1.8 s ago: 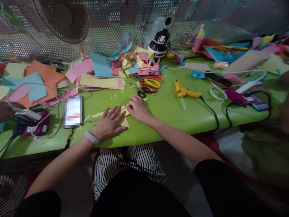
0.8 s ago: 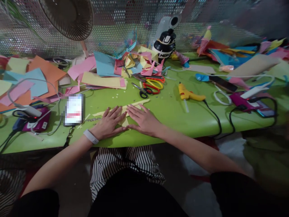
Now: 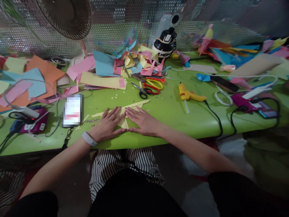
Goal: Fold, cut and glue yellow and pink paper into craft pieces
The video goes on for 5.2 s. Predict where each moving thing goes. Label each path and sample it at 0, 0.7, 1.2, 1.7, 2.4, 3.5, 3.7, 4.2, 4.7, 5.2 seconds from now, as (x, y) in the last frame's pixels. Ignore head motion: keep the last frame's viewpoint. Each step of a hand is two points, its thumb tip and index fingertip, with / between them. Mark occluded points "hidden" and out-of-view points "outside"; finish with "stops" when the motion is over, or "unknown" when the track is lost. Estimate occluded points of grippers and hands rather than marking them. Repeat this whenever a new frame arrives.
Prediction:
folded yellow paper: (124, 114) (128, 112) (128, 110) (128, 109) (128, 108) (128, 109) (129, 110) (129, 110) (131, 110) (132, 110)
right hand: (128, 131)/(123, 112) (131, 129)/(128, 110) (131, 128)/(128, 110) (131, 129)/(129, 110) (133, 131)/(129, 109) (133, 131)/(129, 109) (137, 129)/(132, 110) (131, 115)/(140, 117) (141, 115)/(147, 118) (134, 115)/(142, 116)

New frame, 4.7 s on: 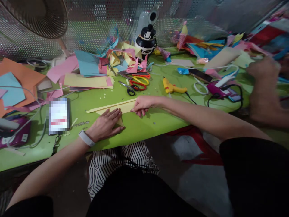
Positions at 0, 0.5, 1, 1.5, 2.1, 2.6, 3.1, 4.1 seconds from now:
folded yellow paper: (121, 109) (122, 109) (122, 109) (121, 110) (117, 109) (117, 107) stops
left hand: (124, 128)/(122, 113) (123, 126)/(123, 115) (127, 115)/(119, 118) (122, 118)/(113, 121) (112, 111)/(112, 108) (110, 115)/(113, 109) (110, 118)/(114, 108) (114, 121)/(115, 109)
right hand: (131, 113)/(137, 115) (124, 114)/(132, 114) (124, 114)/(132, 113) (125, 113)/(133, 114) (124, 121)/(124, 119) (121, 123)/(118, 118) (122, 116)/(119, 117) (120, 114)/(117, 115)

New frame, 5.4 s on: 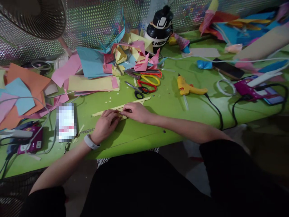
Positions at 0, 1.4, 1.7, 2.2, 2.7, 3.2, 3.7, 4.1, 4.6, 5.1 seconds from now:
left hand: (119, 118)/(119, 119) (125, 129)/(126, 115) (124, 127)/(126, 114) (126, 130)/(127, 114) (125, 129)/(129, 114) (125, 130)/(128, 114) (125, 131)/(128, 113) (126, 132)/(127, 113) (126, 134)/(126, 115) (123, 137)/(123, 117)
right hand: (120, 113)/(124, 116) (125, 113)/(121, 111) (127, 113)/(122, 109) (129, 114)/(123, 109) (128, 112)/(123, 109) (130, 115)/(123, 109) (129, 115)/(124, 109) (129, 115)/(124, 109) (128, 124)/(127, 117) (127, 125)/(130, 122)

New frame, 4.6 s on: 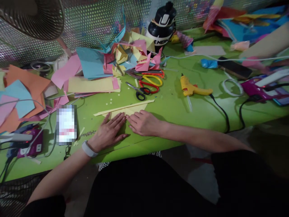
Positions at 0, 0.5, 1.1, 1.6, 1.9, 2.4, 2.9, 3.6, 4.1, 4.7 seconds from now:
folded yellow paper: (125, 112) (124, 113) (120, 114) (122, 114) (123, 113) (123, 115) (124, 114) (122, 115) (117, 99) (112, 106)
left hand: (128, 136)/(127, 117) (125, 140)/(124, 119) (120, 142)/(119, 119) (119, 141)/(120, 119) (120, 141)/(120, 119) (120, 117)/(112, 122) (127, 121)/(115, 129) (106, 119)/(99, 135) (112, 103)/(114, 100) (114, 114)/(117, 116)
right hand: (129, 127)/(128, 119) (128, 128)/(132, 124) (119, 123)/(128, 125) (126, 121)/(134, 126) (128, 119)/(137, 123) (126, 121)/(135, 125) (126, 122)/(135, 125) (131, 106)/(128, 106) (127, 99)/(126, 100) (124, 109)/(117, 109)

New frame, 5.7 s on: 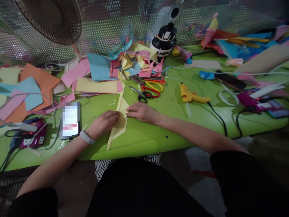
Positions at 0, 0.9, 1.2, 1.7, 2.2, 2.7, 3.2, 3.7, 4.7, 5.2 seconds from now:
folded yellow paper: (121, 118) (124, 115) stops
left hand: (116, 120)/(121, 117) (124, 123)/(124, 112) (124, 124)/(124, 110) (123, 127)/(125, 114) (125, 127)/(127, 113) (127, 128)/(126, 112) (126, 127)/(127, 112) stops
right hand: (130, 114)/(126, 116) (126, 109)/(127, 110) (126, 107)/(126, 109) (126, 107)/(126, 109) (126, 107)/(127, 109) (126, 107)/(125, 108) (129, 118)/(127, 110) (128, 119)/(128, 109) (132, 106)/(134, 106) (125, 114)/(132, 113)

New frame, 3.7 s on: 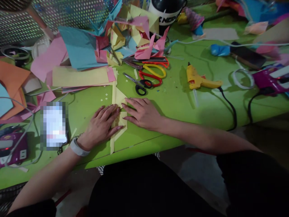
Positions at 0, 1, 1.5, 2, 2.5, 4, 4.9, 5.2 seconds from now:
left hand: (123, 128)/(121, 109) (124, 127)/(121, 109) (124, 126)/(121, 110) (123, 126)/(120, 109) (114, 108)/(109, 110) (117, 112)/(111, 115) stops
right hand: (124, 118)/(122, 105) (127, 102)/(130, 101) (120, 111)/(129, 110) (130, 108)/(136, 108) (122, 110)/(133, 110) stops

